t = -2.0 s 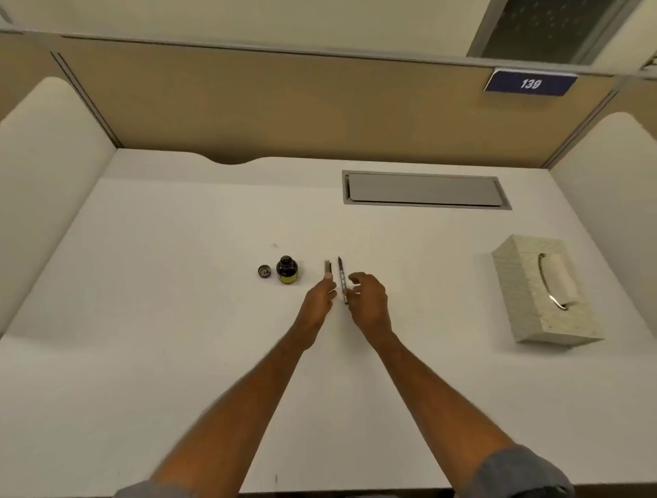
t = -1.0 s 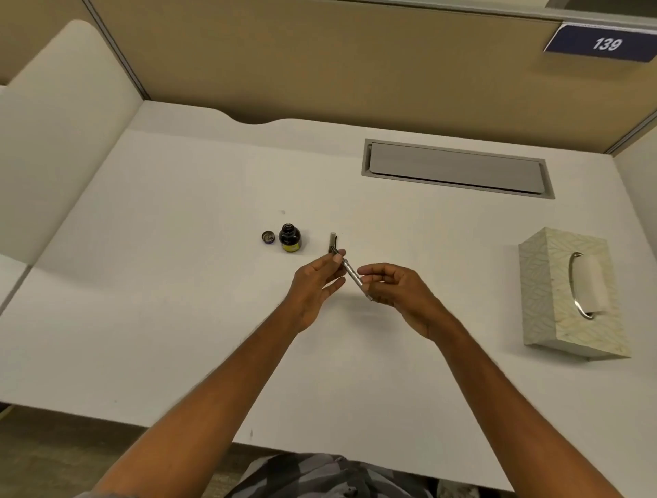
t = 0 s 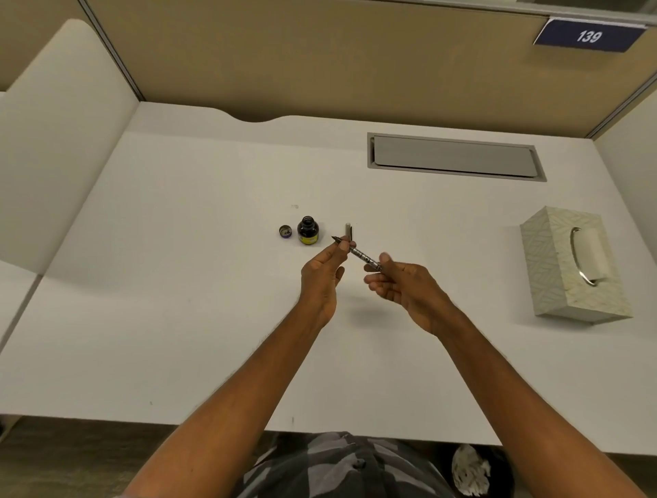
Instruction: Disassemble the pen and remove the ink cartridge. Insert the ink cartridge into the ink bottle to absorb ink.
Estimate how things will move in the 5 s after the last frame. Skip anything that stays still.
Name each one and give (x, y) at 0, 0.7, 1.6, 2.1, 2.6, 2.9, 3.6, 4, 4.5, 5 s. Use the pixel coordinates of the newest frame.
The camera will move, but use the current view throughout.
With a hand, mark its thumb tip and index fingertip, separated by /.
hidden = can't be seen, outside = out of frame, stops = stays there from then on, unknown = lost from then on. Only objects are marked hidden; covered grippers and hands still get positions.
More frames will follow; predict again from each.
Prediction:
silver patterned pen barrel: (368, 259) (355, 256) (358, 254) (360, 254) (380, 267) (372, 245) (362, 236) (365, 234) (363, 243) (363, 243)
pen nib section with red-tipped ink cartridge: (346, 244) (327, 245) (332, 243) (331, 242) (328, 243) (329, 243) (328, 244) (330, 242) (327, 241) (320, 211)
left hand: (348, 245)/(352, 243) (330, 246)/(331, 242) (333, 248)/(329, 240) (330, 246)/(326, 239) (314, 242)/(311, 234) (315, 241)/(311, 235) (316, 241)/(313, 237) (317, 240)/(315, 236) (314, 235)/(322, 240) (310, 230)/(296, 200)
right hand: (379, 259)/(370, 267) (369, 264)/(370, 252) (372, 260)/(371, 255) (373, 263)/(374, 251) (391, 279)/(389, 270) (374, 258)/(375, 252) (360, 248)/(367, 243) (360, 243)/(367, 240) (349, 247)/(351, 240) (338, 211)/(339, 207)

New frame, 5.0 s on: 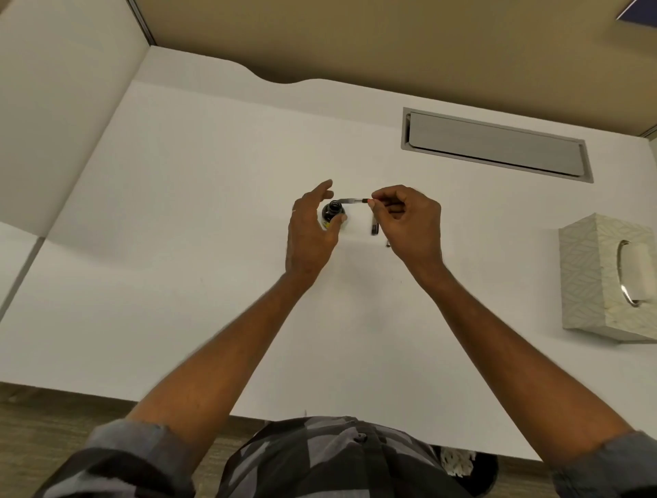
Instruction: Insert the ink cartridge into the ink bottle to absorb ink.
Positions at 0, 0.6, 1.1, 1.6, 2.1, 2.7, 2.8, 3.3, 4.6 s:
pen nib section with red-tipped ink cartridge: (355, 200) (339, 200) (334, 200) stops
left hand: (339, 218)/(327, 184) (341, 211)/(325, 177) (334, 206)/(321, 174) (336, 207)/(320, 174) (333, 205)/(317, 175) (335, 207)/(319, 171) (335, 206)/(319, 170) (336, 205)/(317, 172) (334, 208)/(312, 160)
right hand: (376, 202)/(377, 197) (350, 190)/(349, 185) (347, 190)/(342, 184) (341, 190)/(339, 184) (338, 191)/(339, 187) (338, 187)/(353, 189) (338, 185)/(355, 191) (332, 192)/(338, 183) (337, 188)/(352, 190)

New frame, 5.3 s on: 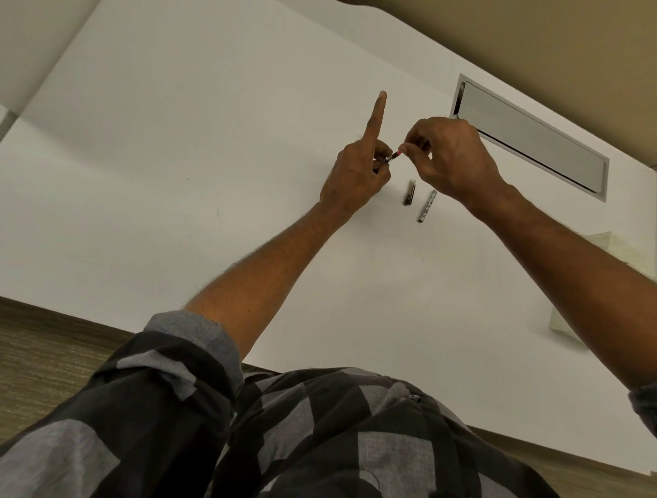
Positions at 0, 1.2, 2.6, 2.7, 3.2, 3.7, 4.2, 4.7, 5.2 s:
pen nib section with red-tipped ink cartridge: (390, 158) (392, 159) (392, 160) (392, 159) (401, 162) (410, 175) (410, 177) (411, 180) (437, 194)
left hand: (387, 166)/(377, 97) (392, 167)/(382, 98) (391, 167)/(386, 102) (390, 166)/(387, 104) (368, 169)/(368, 134) (385, 200)/(380, 197) (390, 210)/(385, 208) (397, 191)/(392, 192) (441, 198)/(430, 195)
right hand: (403, 144)/(411, 146) (405, 150)/(408, 149) (404, 145)/(414, 146) (404, 146)/(414, 147) (420, 153)/(426, 157) (433, 176)/(428, 187) (432, 181)/(423, 194) (429, 192)/(419, 201) (443, 221)/(429, 221)

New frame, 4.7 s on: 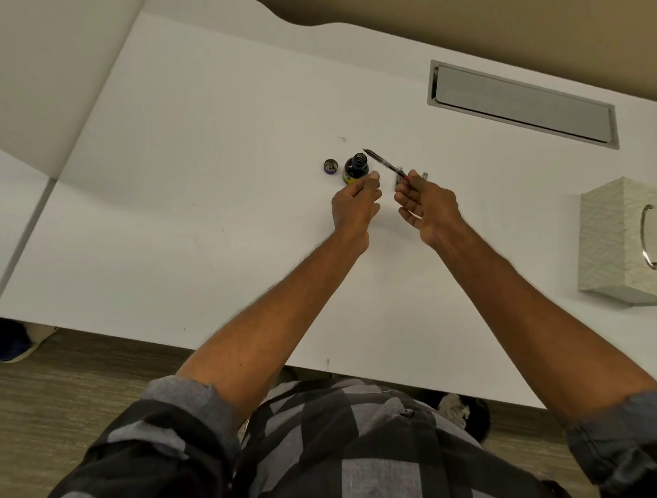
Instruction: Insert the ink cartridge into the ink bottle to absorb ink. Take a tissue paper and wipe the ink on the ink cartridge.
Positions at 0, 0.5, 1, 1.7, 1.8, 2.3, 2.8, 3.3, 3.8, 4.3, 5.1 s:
pen nib section with red-tipped ink cartridge: (388, 165) (414, 172) (473, 192) (507, 224) (507, 226) (519, 230) (552, 235) (525, 243) (484, 236) (459, 233) (449, 229)
white tissue: (651, 234) (651, 234) (651, 234) (656, 234) (656, 234) outside (630, 212) (538, 210) (506, 223) (502, 220) (487, 245)
left hand: (377, 177)/(375, 181) (418, 175)/(409, 175) (477, 191)/(471, 186) (512, 221)/(505, 217) (512, 222)/(505, 220) (523, 226)/(519, 223) (557, 232)/(553, 225) (532, 237)/(527, 229) (492, 244)/(502, 233) (453, 232)/(460, 226) (443, 229)/(453, 222)
right hand: (408, 172)/(400, 182) (427, 197)/(414, 199) (581, 249)/(582, 242) outside outside outside outside (564, 236)/(546, 214) (512, 232)/(506, 220) (506, 232)/(506, 218) (499, 254)/(495, 241)

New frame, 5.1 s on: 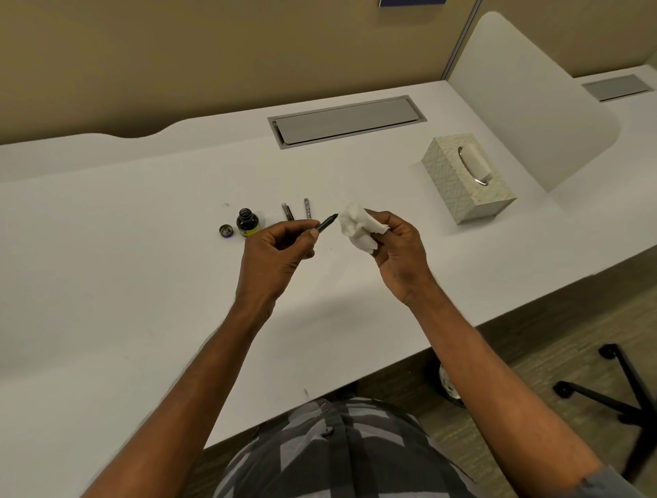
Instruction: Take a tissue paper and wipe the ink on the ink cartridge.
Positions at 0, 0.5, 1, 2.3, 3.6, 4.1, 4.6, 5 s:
pen nib section with red-tipped ink cartridge: (317, 229) (321, 231) (315, 238) (336, 219) (323, 208) (321, 214) stops
white tissue: (360, 226) (349, 228) (350, 239) (372, 227) (359, 223) (361, 221) (371, 217) (355, 230)
left hand: (313, 231)/(316, 223) (317, 233)/(318, 223) (324, 236)/(327, 225) (349, 222)/(339, 210) (334, 213)/(330, 203) (331, 214)/(332, 213) (325, 211)/(324, 212) (330, 214)/(330, 216)
right hand: (368, 228)/(357, 221) (355, 223)/(356, 202) (348, 228)/(347, 219) (371, 216)/(370, 208) (358, 212)/(352, 204) (358, 209)/(355, 213) (373, 205)/(367, 210) (358, 215)/(352, 214)

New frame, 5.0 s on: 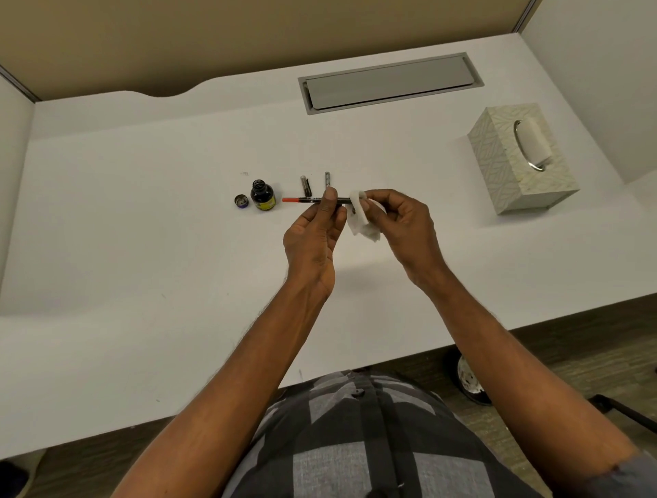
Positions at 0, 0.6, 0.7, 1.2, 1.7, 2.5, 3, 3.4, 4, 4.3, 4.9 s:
pen nib section with red-tipped ink cartridge: (321, 200) (319, 205) (319, 204) (325, 201) (320, 202) (324, 189) (319, 215) (356, 220) (356, 194) (357, 195) (332, 202)
white tissue: (362, 217) (379, 208) (375, 208) (367, 211) (393, 194) (334, 234) (328, 246) (345, 255) (320, 237) (339, 240) (318, 234)
left hand: (335, 197)/(336, 199) (331, 201)/(333, 204) (331, 201)/(332, 204) (341, 197)/(344, 200) (331, 195)/(336, 204) (333, 180)/(343, 191) (335, 214)/(335, 216) (361, 225)/(359, 225) (305, 210)/(314, 212) (344, 209)/(341, 205) (320, 204)/(315, 200)
right hand: (367, 201)/(362, 198) (382, 207)/(380, 190) (380, 210)/(377, 191) (367, 212)/(368, 196) (389, 191)/(397, 173) (335, 234)/(344, 221) (363, 224)/(377, 230) (341, 206)/(340, 184) (364, 185)/(370, 176) (365, 191)/(373, 183) (354, 185)/(359, 185)

